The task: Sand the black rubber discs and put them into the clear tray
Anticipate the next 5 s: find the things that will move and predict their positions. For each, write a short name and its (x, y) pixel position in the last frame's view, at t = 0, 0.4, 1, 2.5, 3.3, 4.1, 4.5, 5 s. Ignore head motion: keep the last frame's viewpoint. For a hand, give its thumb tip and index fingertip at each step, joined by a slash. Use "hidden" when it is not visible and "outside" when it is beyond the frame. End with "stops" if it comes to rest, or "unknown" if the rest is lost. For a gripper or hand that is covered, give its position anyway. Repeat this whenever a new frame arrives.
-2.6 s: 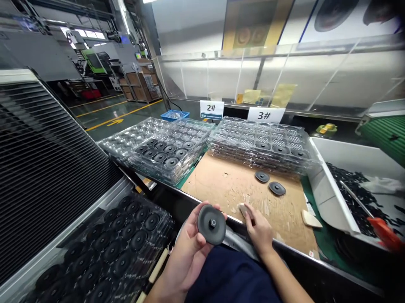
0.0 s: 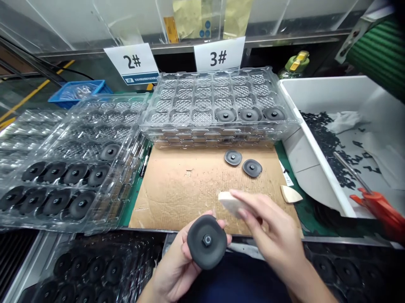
black rubber disc: (207, 242) (197, 232) (186, 231) (200, 206) (202, 116) stops
cream wedge-shaped sanding pad: (231, 203) (234, 218) (211, 212) (214, 209) stops
left hand: (197, 247)/(212, 217) (191, 242)/(193, 209) (161, 243)/(180, 207) (193, 212)/(200, 203) (186, 137)/(186, 119) (166, 201)/(165, 190) (162, 205)/(164, 195) (163, 205)/(165, 196)
right hand: (235, 219)/(220, 202) (242, 221)/(232, 203) (221, 209)/(211, 202) (204, 172)/(199, 174) (203, 174)/(201, 173) (202, 180)/(201, 176) (249, 122)/(247, 110) (390, 79)/(398, 49)

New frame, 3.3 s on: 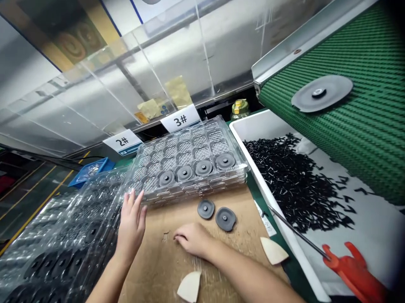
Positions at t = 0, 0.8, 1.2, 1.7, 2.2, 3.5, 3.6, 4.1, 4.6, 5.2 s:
black rubber disc: (321, 93) (321, 93) (321, 93) (307, 103) (260, 229) outside outside outside outside outside
cream wedge-shaped sanding pad: (190, 287) (190, 287) (190, 287) (190, 287) (190, 287) (192, 282) (191, 279) (173, 300) outside (184, 291)
left hand: (145, 210)/(144, 193) (143, 281)/(143, 265) (137, 289)/(141, 273) (138, 289)/(142, 274) (136, 296)/(143, 278) outside/(150, 289) outside/(141, 296) outside/(140, 296) outside outside
right hand: (173, 241)/(174, 238) (176, 246)/(177, 239) (178, 196)/(179, 181) (286, 127)/(278, 105) (221, 255)/(228, 215) outside/(180, 281) (188, 292)/(180, 277) outside/(162, 298) outside (175, 300)/(172, 282)

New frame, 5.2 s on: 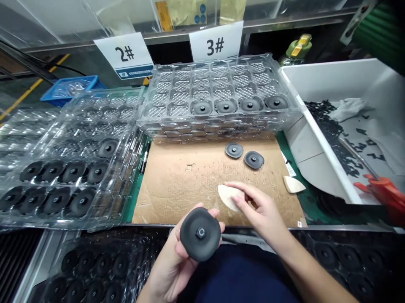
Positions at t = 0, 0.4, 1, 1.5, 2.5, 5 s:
black rubber disc: (201, 234) (208, 229) (201, 212) (199, 216) (208, 230) hidden
cream wedge-shaped sanding pad: (230, 197) (235, 206) (212, 217) (232, 209) (194, 201) (199, 190)
left hand: (184, 245)/(202, 209) (200, 242)/(204, 205) (198, 230)/(190, 196) (193, 230)/(192, 197) (207, 228)/(208, 205) unknown
right hand: (231, 198)/(223, 188) (238, 212)/(226, 195) (226, 226)/(211, 217) (232, 211)/(221, 199) (208, 218)/(191, 206) (212, 198)/(196, 194)

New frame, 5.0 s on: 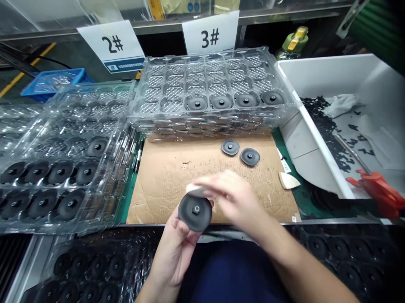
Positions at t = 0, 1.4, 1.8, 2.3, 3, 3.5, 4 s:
black rubber disc: hidden (203, 216) (211, 235) (206, 236) (207, 236) (188, 220) (189, 217)
cream wedge-shaped sanding pad: (196, 190) (193, 233) (206, 215) (229, 199) (203, 211) (216, 208) (190, 222)
right hand: (208, 198)/(192, 195) (215, 232)/(192, 228) (229, 216)/(207, 216) (235, 202)/(223, 193) (220, 221)/(195, 217) (224, 204)/(214, 200) (192, 229)/(175, 221)

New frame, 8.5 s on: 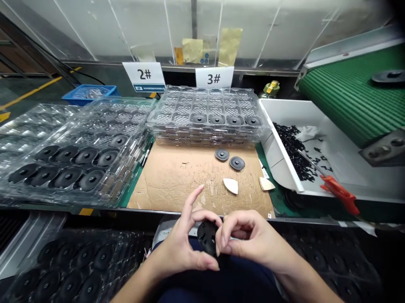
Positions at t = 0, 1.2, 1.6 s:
black rubber disc: (209, 237) (246, 185) (243, 185)
left hand: (219, 276)/(201, 187) (251, 212)/(238, 162) (247, 210)/(231, 163)
right hand: (222, 253)/(222, 244) (270, 203)/(270, 200) (260, 206)/(257, 202)

